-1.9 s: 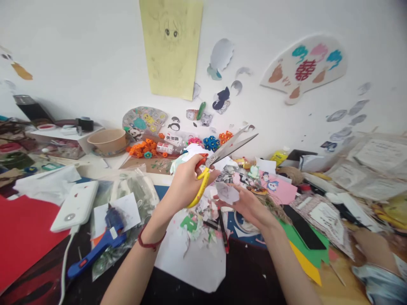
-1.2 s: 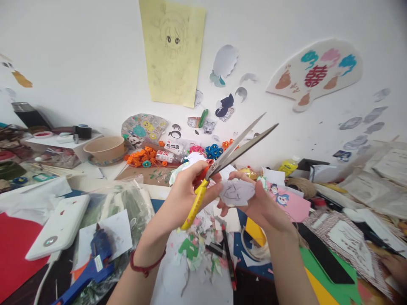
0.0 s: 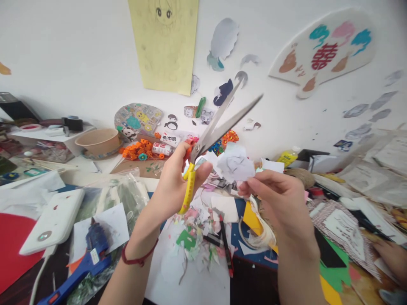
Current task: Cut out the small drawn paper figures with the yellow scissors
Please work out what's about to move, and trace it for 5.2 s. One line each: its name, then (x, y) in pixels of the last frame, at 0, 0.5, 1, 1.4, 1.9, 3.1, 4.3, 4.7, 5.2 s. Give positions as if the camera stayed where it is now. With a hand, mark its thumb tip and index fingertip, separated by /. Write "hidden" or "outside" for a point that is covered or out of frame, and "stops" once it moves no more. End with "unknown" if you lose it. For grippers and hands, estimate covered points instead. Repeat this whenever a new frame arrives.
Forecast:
scissors with yellow and red handles: (199, 148) (227, 172) (230, 176) (229, 178) (232, 177) stops
small white paper with pencil figure: (233, 164) (292, 149) (278, 152) (276, 155) (273, 154) stops
left hand: (212, 163)/(202, 157) (231, 191)/(217, 176) (236, 194)/(220, 179) (233, 197)/(217, 178) (237, 195)/(221, 178) (239, 193)/(220, 177) stops
right hand: (246, 181)/(248, 184) (290, 175)/(291, 183) (277, 175)/(279, 181) (282, 179)/(288, 178) (271, 177)/(274, 178) (271, 178)/(272, 183) (272, 176)/(272, 180) (271, 176)/(273, 182) (272, 177)/(274, 183)

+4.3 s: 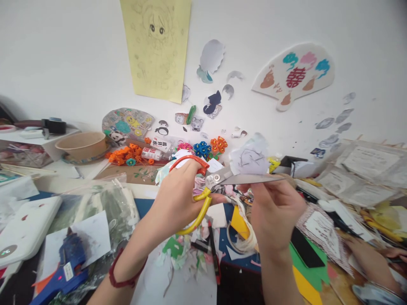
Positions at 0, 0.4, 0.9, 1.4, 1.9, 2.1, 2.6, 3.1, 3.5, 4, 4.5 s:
small white paper with pencil figure: (250, 158) (248, 158) (249, 158) (249, 159) (249, 157) (249, 158) (248, 159) (250, 161) (255, 163) (256, 162) (256, 165)
right hand: (250, 179)/(250, 182) (250, 179)/(252, 184) (251, 180)/(252, 184) (249, 181)/(253, 186) (249, 179)/(251, 183) (246, 180)/(248, 180) (250, 180)/(243, 182) (248, 182)/(245, 182) (249, 182)/(246, 185) (244, 183)/(242, 187) (235, 184)/(233, 184)

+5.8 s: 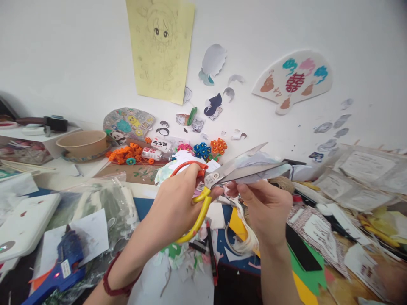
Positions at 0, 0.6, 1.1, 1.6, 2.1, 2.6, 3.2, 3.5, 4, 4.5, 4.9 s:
small white paper with pencil figure: (257, 168) (258, 167) (261, 171) (261, 173) (255, 176) stops
right hand: (235, 185)/(234, 186) (249, 184)/(247, 181) (263, 182)/(265, 187) (259, 182)/(262, 186) (251, 187)/(253, 186) (245, 190)/(246, 185) (246, 185)/(241, 186) stops

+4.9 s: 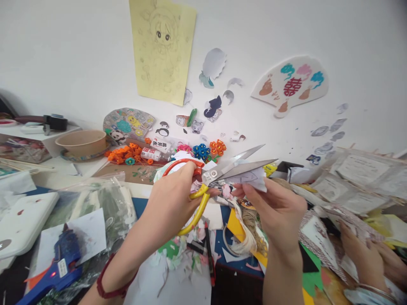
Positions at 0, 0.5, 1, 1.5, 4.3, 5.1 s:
small white paper with pencil figure: (250, 178) (250, 178) (249, 180) (244, 182) (248, 166) (247, 170)
left hand: (212, 184)/(195, 183) (206, 188)/(196, 179) (204, 189)/(197, 178) (207, 191)/(197, 183) unknown
right hand: (245, 186)/(241, 185) (245, 186)/(242, 184) (245, 190)/(243, 188) (244, 193)/(240, 198) (241, 179)/(243, 183) (241, 185)/(243, 187)

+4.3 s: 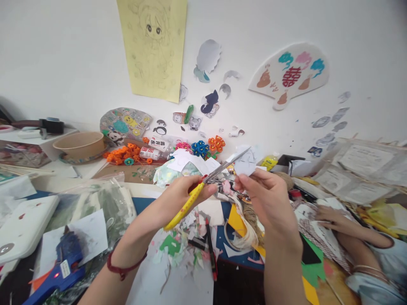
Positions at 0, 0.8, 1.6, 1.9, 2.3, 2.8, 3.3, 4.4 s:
scissors with yellow and red handles: hidden (210, 178) (215, 179) (217, 179) (220, 180) (222, 181) (225, 183) (226, 184)
small white paper with pencil figure: (244, 161) (243, 166) (252, 162) (254, 164) (259, 161) (259, 158) (258, 154) (255, 153)
right hand: (238, 175)/(240, 179) (238, 180)/(240, 183) (244, 177)/(248, 184) (245, 177)/(248, 185) (247, 177)/(250, 186) (256, 173)/(257, 181) (256, 173)/(261, 166) (257, 170)/(249, 173)

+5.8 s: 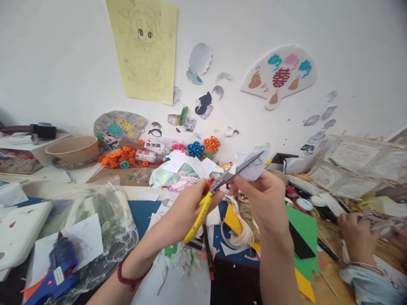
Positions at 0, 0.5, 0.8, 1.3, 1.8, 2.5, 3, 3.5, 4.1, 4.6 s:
scissors with yellow and red handles: (218, 184) (218, 184) (219, 184) (218, 182) (218, 185) (219, 192) (220, 196) (222, 198) stops
small white paper with pencil figure: (251, 162) (250, 159) (247, 155) (247, 157) (250, 161) (257, 171) (261, 181) (263, 184) stops
left hand: (224, 191)/(205, 201) (225, 193)/(206, 201) (225, 192)/(206, 199) (218, 193)/(202, 193) (213, 197)/(200, 191) (211, 201)/(199, 194) (217, 205)/(201, 196) (217, 207)/(202, 196) stops
right hand: (233, 175)/(236, 179) (235, 175)/(238, 176) (243, 172)/(244, 172) (251, 173)/(251, 172) (252, 177)/(252, 177) (255, 187)/(264, 181) (255, 193)/(265, 190) (254, 196)/(264, 192) stops

